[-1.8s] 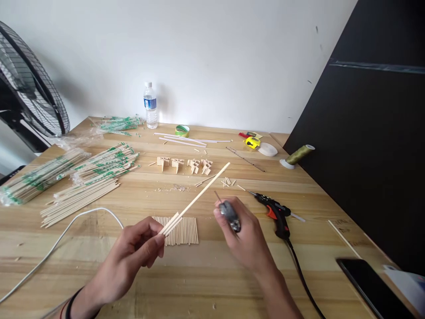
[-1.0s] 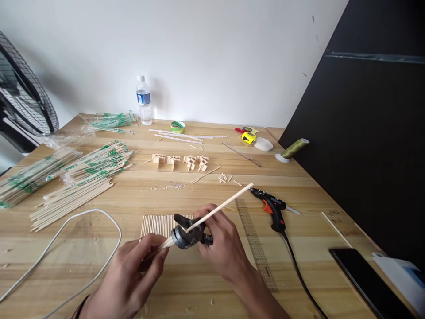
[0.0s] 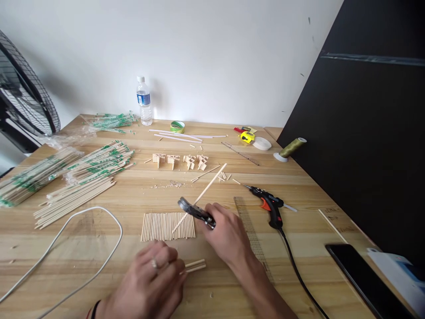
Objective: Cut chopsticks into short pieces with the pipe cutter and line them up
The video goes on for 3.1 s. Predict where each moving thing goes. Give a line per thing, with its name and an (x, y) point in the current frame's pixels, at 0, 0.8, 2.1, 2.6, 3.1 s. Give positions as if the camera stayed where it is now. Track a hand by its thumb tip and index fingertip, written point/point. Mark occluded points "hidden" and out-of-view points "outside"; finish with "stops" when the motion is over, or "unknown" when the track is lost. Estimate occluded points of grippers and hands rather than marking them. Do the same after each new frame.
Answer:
grey pipe cutter: (197, 213) (183, 240) (198, 231) (226, 207) (218, 209)
wooden chopstick: (200, 197) (181, 201) (168, 198) (200, 225) (195, 227)
short chopstick piece: hidden hidden hidden (57, 278) (68, 274)
left hand: (177, 268)/(185, 273) (173, 246)/(186, 232) (143, 250)/(165, 241) (130, 309)/(153, 308) (61, 291)/(74, 263)
right hand: (201, 216)/(203, 219) (183, 242)/(181, 239) (186, 234)/(190, 240) (200, 213)/(201, 221) (195, 214)/(199, 226)

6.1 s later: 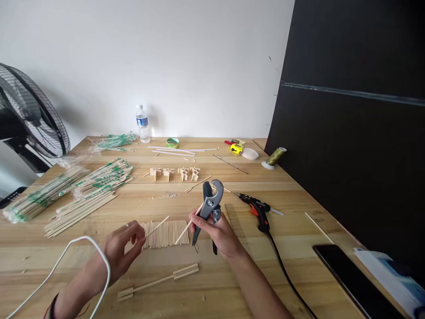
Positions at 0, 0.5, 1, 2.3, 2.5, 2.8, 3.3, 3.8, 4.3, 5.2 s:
grey pipe cutter: (209, 209) (218, 205) (222, 203) (207, 210) (207, 210) (204, 213) (209, 214) (190, 239) (187, 229) (178, 241)
wooden measuring jig with bundled ends: (158, 282) (158, 282) (159, 282) (162, 248) (162, 249) (163, 248) (156, 244) (156, 249) (155, 249) (175, 272)
wooden chopstick: (189, 224) (197, 217) (199, 215) (187, 225) (187, 225) (187, 225) (183, 219) (190, 229) (184, 223) (171, 217)
wooden chopstick: (145, 236) (106, 261) (97, 274) stops
white cable: (84, 237) (105, 224) stops
left hand: (144, 235)/(141, 242) (116, 281)/(113, 275) (174, 295)/(178, 274) (178, 241)/(181, 245) (177, 243)/(181, 245) (178, 239)/(177, 250) (169, 236)/(167, 249) (171, 244)/(171, 255) (167, 242)/(168, 251) (174, 258)/(179, 228)
right hand: (191, 215)/(192, 221) (198, 208)/(201, 217) (201, 206)/(206, 215) (187, 216)/(186, 218) (188, 216)/(187, 219) (184, 219)/(184, 223) (203, 212)/(199, 208) (194, 226)/(183, 218) (197, 228)/(189, 228) (182, 243)/(179, 239)

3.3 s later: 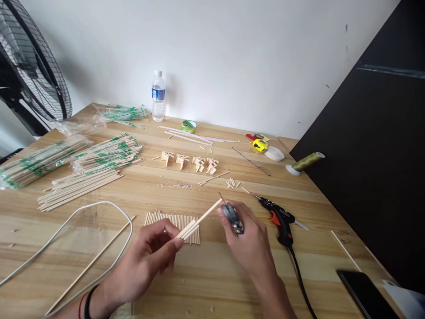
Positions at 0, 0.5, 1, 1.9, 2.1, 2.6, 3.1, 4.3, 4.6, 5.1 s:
grey pipe cutter: (232, 217) (205, 242) (200, 227) (190, 241) (189, 243) (189, 244) (189, 259) (232, 219) (238, 209) (239, 206)
wooden measuring jig with bundled ends: (167, 246) (167, 254) (165, 253) (164, 293) stops
wooden chopstick: (202, 219) (210, 234) (200, 222) (183, 211) (180, 212) (184, 214) (178, 223) (203, 251) (210, 229) (211, 219)
short chopstick piece: hidden hidden hidden hidden hidden hidden hidden (168, 272) (165, 267) (152, 276)
left hand: (184, 239)/(178, 251) (186, 248)/(183, 260) (180, 244)/(180, 255) (186, 263)/(198, 230) (188, 266)/(199, 236) (188, 266)/(199, 238) (180, 282)/(199, 255) (172, 276)/(190, 265) (164, 272)/(170, 261) (151, 282)/(160, 276)
right hand: (223, 212)/(220, 207) (209, 226)/(200, 217) (211, 229)/(204, 227) (190, 241)/(187, 235) (186, 241)/(185, 238) (189, 241)/(189, 241) (193, 252)/(190, 253) (207, 238)/(207, 239) (217, 221)/(218, 214) (219, 213)/(223, 213)

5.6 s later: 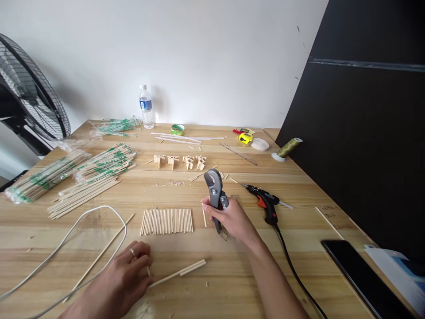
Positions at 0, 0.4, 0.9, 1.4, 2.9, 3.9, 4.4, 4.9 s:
grey pipe cutter: (216, 195) (197, 200) (201, 201) (205, 202) (206, 210) (200, 214) stops
wooden chopstick: (205, 216) (198, 223) (196, 223) stops
short chopstick piece: (148, 268) (129, 253) (138, 224) (142, 223) hidden hidden hidden hidden
white cable: (106, 206) (98, 197) (90, 182) (96, 181) stops
left hand: (147, 268)/(151, 280) (130, 255)/(134, 256) (135, 230)/(148, 214) (141, 230)/(153, 211) (151, 229)/(160, 208) stops
right hand: (202, 205)/(202, 204) (200, 211)/(200, 217) (195, 211)/(195, 213) (195, 212)/(196, 213) (195, 217)/(199, 219) (198, 233)/(192, 212) (197, 230)/(192, 216) (197, 231)/(195, 220)

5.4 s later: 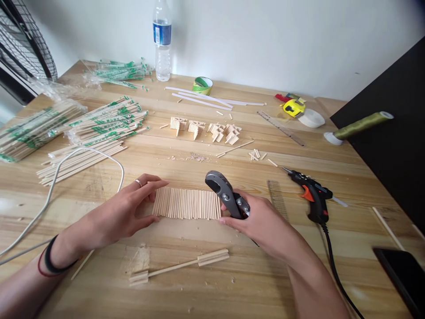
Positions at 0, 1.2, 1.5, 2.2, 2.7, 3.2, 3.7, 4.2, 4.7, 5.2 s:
grey pipe cutter: (228, 195) (245, 191) (253, 188) (261, 202) (343, 191) (349, 186) (327, 182) (329, 178) (392, 205) (221, 212)
wooden measuring jig with bundled ends: (179, 266) (179, 266) (179, 266) (179, 266) (184, 266) (187, 250) (185, 250) (184, 244) (175, 237) (174, 239)
wooden chopstick: (90, 253) (106, 233) (101, 225) outside (335, 297) (293, 237) (274, 231) (279, 222) (267, 204) (284, 201)
white cable: (87, 147) (87, 151) (86, 151) (101, 174) stops
left hand: (158, 211)/(170, 184) (133, 201)/(121, 206) (127, 197)/(121, 205) (212, 239)/(203, 250) (190, 267)/(191, 271) (212, 253)/(205, 240) (207, 245)/(204, 243) (204, 240)/(198, 241) (197, 226)/(188, 231) (189, 229)/(191, 232)
right hand: (223, 216)/(222, 207) (230, 197)/(230, 203) (232, 193)/(232, 200) (227, 227)/(227, 226) (315, 189)/(297, 191) (318, 180)/(305, 185) (288, 178)/(288, 182) (287, 176)/(285, 182) (317, 189)/(293, 167) (236, 213)/(222, 196)

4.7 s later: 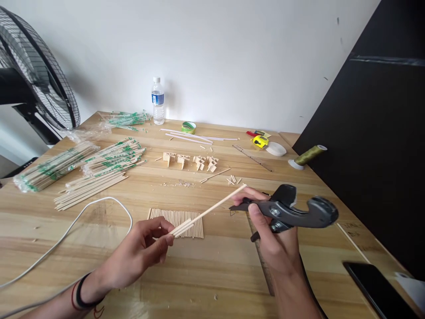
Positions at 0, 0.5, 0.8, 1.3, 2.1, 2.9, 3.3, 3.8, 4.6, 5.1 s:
grey pipe cutter: (286, 212) (200, 227) (196, 233) (197, 223) (189, 226) (183, 243) (187, 252) (212, 223) (237, 210) (241, 209)
wooden measuring jig with bundled ends: (160, 241) (159, 240) (158, 245) (159, 248) (169, 283) stops
wooden chopstick: (209, 211) (216, 209) (223, 217) (209, 205) (192, 208) (176, 198) (174, 208) (191, 229) (213, 222) (217, 218)
short chopstick piece: hidden hidden hidden hidden hidden hidden hidden hidden (171, 261) (147, 221)
white cable: (110, 198) (110, 198) (110, 198) (110, 198) (110, 198) (110, 198) (110, 198) (110, 198) (110, 198) (96, 184)
left hand: (177, 235)/(173, 243) (171, 238)/(175, 242) (166, 243)/(176, 243) (170, 243)/(172, 252) (168, 257)/(169, 235) (174, 261)/(186, 238) (170, 268)/(185, 250) (169, 287)/(194, 291) (164, 258)/(167, 266) (142, 206)/(140, 208)
right hand: (250, 204)/(240, 190) (213, 229)/(199, 214) (207, 230)/(197, 220) (206, 223)/(202, 224) (198, 230)/(196, 227) (187, 238)/(185, 241) (194, 246)/(195, 250) (190, 231)/(187, 232) (212, 211)/(213, 227) (215, 207)/(216, 220)

